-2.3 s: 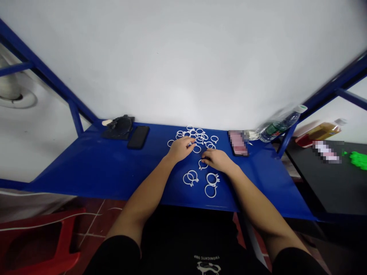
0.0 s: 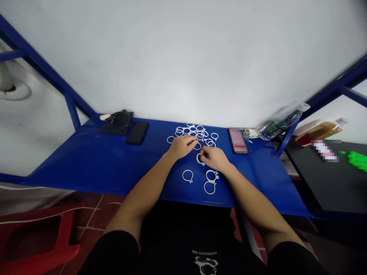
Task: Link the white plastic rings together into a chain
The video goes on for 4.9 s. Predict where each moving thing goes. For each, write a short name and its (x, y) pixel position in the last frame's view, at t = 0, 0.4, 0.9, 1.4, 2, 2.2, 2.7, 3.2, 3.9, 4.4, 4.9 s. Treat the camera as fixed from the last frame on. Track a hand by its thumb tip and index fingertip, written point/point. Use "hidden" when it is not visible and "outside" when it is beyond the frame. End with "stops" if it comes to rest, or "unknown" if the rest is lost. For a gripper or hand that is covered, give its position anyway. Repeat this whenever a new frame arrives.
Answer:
white plastic ring: (201, 159) (208, 145) (207, 144) (205, 143) hidden hidden hidden hidden hidden hidden hidden
white plastic ring: (211, 175) (211, 175) (211, 175) (211, 175) (211, 175) (211, 174) (208, 148) (208, 144) (205, 144) hidden hidden
white plastic ring: (211, 176) (211, 176) (211, 176) (211, 176) (211, 176) (211, 176) (202, 164) (202, 164) (202, 164) (202, 164) (205, 147)
left hand: (196, 140)/(198, 138) (206, 152)/(207, 145) (205, 151)/(208, 148) (203, 148)/(208, 146) (193, 135)/(194, 135) (188, 134)/(191, 131) (197, 140)/(198, 135) (207, 150)/(208, 148) (201, 143)/(205, 144) (192, 135)/(193, 131) (201, 144)/(202, 140)
right hand: (203, 155)/(202, 156) (209, 147)/(207, 142) (209, 146)/(206, 142) (206, 145)/(205, 145) (206, 163)/(211, 162) (210, 173)/(210, 169) (211, 146)/(210, 145) (206, 146)/(208, 143) (203, 146)/(203, 143) (200, 160)/(199, 154) (208, 147)/(206, 144)

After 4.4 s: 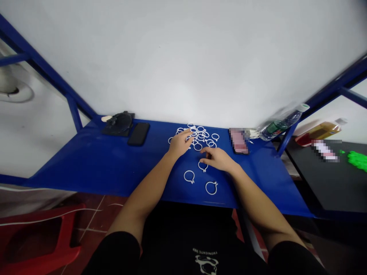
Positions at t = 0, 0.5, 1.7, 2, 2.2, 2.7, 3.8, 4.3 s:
white plastic ring: (189, 176) (189, 176) (189, 176) (189, 176) (191, 163) (204, 145) hidden hidden
white plastic ring: (203, 165) (206, 147) hidden hidden hidden hidden hidden hidden
white plastic ring: (211, 188) (211, 188) (211, 188) (211, 188) (211, 188) (211, 188) (211, 188) (209, 176)
left hand: (193, 137)/(194, 132) (202, 145)/(203, 141) (197, 139)/(199, 138) (190, 135)/(192, 128) (191, 135)/(192, 129) (203, 146)/(205, 142) (193, 136)/(195, 134) (191, 134)/(193, 134)
right hand: (201, 161)/(200, 155) (209, 148)/(207, 145) (206, 146)/(207, 142) (191, 188)/(187, 175) (193, 172)/(194, 170) (205, 144)/(204, 147) (207, 170)/(208, 167) (208, 172)/(207, 172)

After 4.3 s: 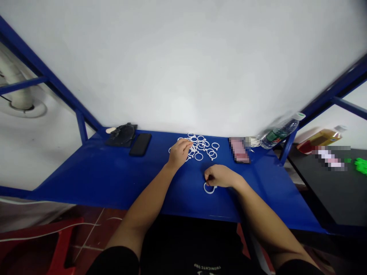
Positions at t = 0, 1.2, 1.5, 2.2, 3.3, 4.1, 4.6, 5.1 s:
white plastic ring: (209, 187) (203, 158) (202, 162) hidden hidden hidden hidden hidden
left hand: (190, 144)/(193, 143) (199, 155)/(200, 156) (199, 158)/(200, 159) (186, 148)/(180, 136) (199, 155)/(193, 142) (192, 148)/(182, 137) (190, 147)/(182, 138) (200, 158)/(198, 148)
right hand: (209, 183)/(208, 183) (202, 160)/(201, 155) (203, 159)/(202, 159) (206, 153)/(210, 142) (200, 157)/(203, 144) (202, 155)/(209, 143) (202, 155)/(209, 143) (202, 157)/(202, 149)

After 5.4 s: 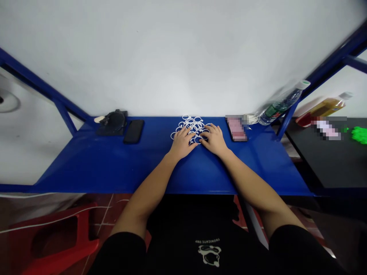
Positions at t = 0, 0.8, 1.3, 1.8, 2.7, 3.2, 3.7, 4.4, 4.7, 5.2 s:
white plastic ring: hidden hidden hidden (196, 136) (193, 139) (201, 154) (205, 158) stops
left hand: (197, 143)/(196, 134) (196, 143)/(196, 138) (197, 140)/(197, 138) (194, 136)/(195, 136) (190, 139)/(192, 139) (199, 146)/(204, 146) (192, 140)/(195, 137) (193, 143)/(196, 142) (191, 136)/(193, 135) (188, 137)/(191, 136)
right hand: (200, 140)/(200, 136) (201, 140)/(197, 139) (200, 137)/(197, 136) (199, 139)/(193, 134) (197, 144)/(189, 141) (211, 136)/(204, 135) (210, 140)/(209, 140) (211, 133)/(205, 132) (215, 133)/(207, 133) (210, 138)/(203, 135)

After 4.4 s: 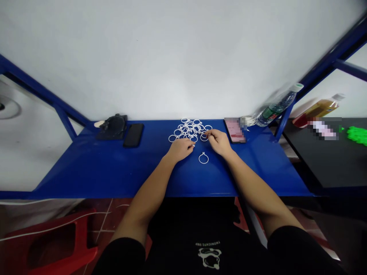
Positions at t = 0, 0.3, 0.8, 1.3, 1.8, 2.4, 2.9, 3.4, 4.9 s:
white plastic ring: hidden hidden (188, 140) (194, 157) stops
white plastic ring: hidden hidden (205, 137) (206, 137) (207, 140) (198, 151) stops
white plastic ring: hidden hidden hidden hidden hidden (209, 129) (210, 129) (210, 129) (205, 151)
left hand: (193, 145)/(196, 144) (190, 139)/(193, 138) (187, 140)/(191, 139) (189, 141)/(193, 140) (188, 143)/(192, 147) (188, 141)/(193, 142) (179, 143)/(180, 141) (182, 136)/(181, 136) (184, 139)/(190, 142)
right hand: (210, 135)/(204, 134) (214, 135)/(206, 135) (209, 140)/(203, 137) (204, 136)/(202, 134) (207, 138)/(204, 131) (212, 132)/(211, 128) (213, 126)/(212, 123) (215, 126)/(214, 125) (209, 135)/(205, 129)

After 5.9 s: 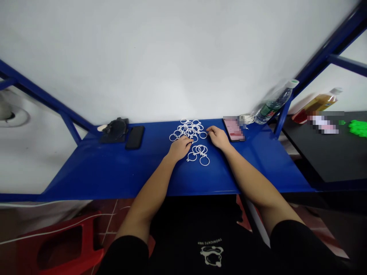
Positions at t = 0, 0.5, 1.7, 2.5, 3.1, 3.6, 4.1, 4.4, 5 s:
white plastic ring: hidden hidden hidden hidden hidden (204, 133) (196, 143) (196, 143) hidden
left hand: (190, 143)/(194, 140) (191, 145)/(192, 143) (182, 135)/(187, 132) (182, 140)/(187, 143) (183, 136)/(184, 138) (178, 138)/(177, 138) (178, 133)/(177, 133) (181, 134)/(180, 133) (183, 136)/(186, 133)
right hand: (211, 132)/(206, 131) (211, 131)/(205, 129) (199, 143)/(196, 141) (207, 138)/(206, 138) (209, 134)/(204, 135) (209, 136)/(205, 138) (203, 135)/(199, 134) (202, 138)/(196, 132) (200, 141)/(199, 139)

